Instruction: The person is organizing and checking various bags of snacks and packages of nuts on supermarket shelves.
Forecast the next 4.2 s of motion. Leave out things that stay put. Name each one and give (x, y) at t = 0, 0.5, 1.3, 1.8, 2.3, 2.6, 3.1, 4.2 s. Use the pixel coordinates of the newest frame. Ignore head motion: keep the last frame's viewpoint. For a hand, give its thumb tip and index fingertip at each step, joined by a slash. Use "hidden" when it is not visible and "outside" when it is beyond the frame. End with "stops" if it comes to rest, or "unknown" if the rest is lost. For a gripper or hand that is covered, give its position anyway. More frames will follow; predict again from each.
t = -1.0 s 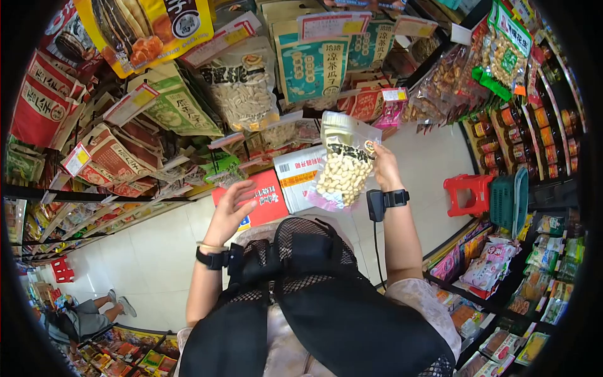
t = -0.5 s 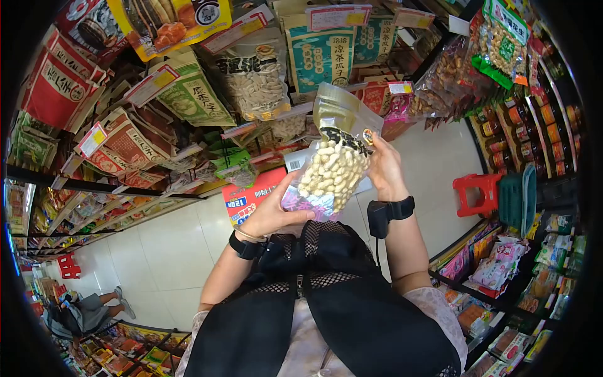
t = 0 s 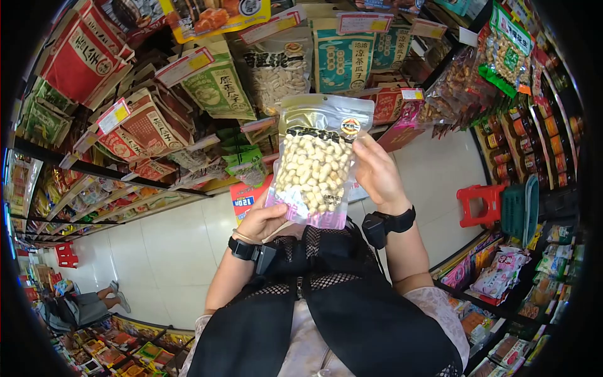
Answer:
clear bag of white peanuts with pink bottom: (317, 162) (268, 198) (266, 240) (285, 220) (413, 151) (462, 145) (420, 152) (375, 132)
left hand: (287, 204)/(293, 176) (248, 222)/(264, 199) (248, 247)/(270, 225) (263, 239)/(278, 212) (391, 204)/(372, 161) (441, 212)/(438, 165) (408, 192)/(383, 153) (347, 179)/(337, 171)
right hand: (360, 138)/(345, 123) (309, 169)/(302, 146) (307, 224)/(311, 191) (331, 204)/(328, 172) (411, 153)/(405, 132) (436, 145)/(408, 147) (415, 152)/(403, 143) (379, 116)/(374, 120)

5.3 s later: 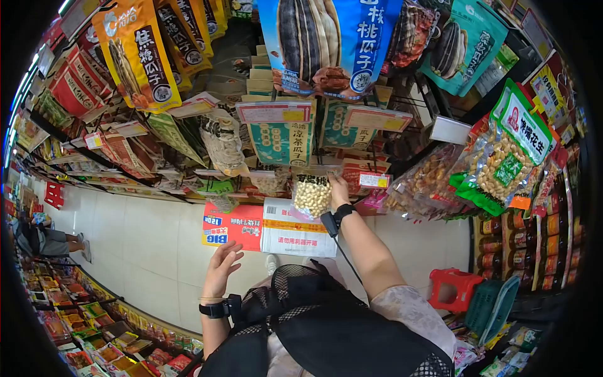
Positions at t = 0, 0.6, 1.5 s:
clear bag of white peanuts with pink bottom: (312, 190) (311, 179) (312, 177)
right hand: (330, 171)/(326, 173) (318, 176)/(321, 176) (353, 164)/(360, 162)

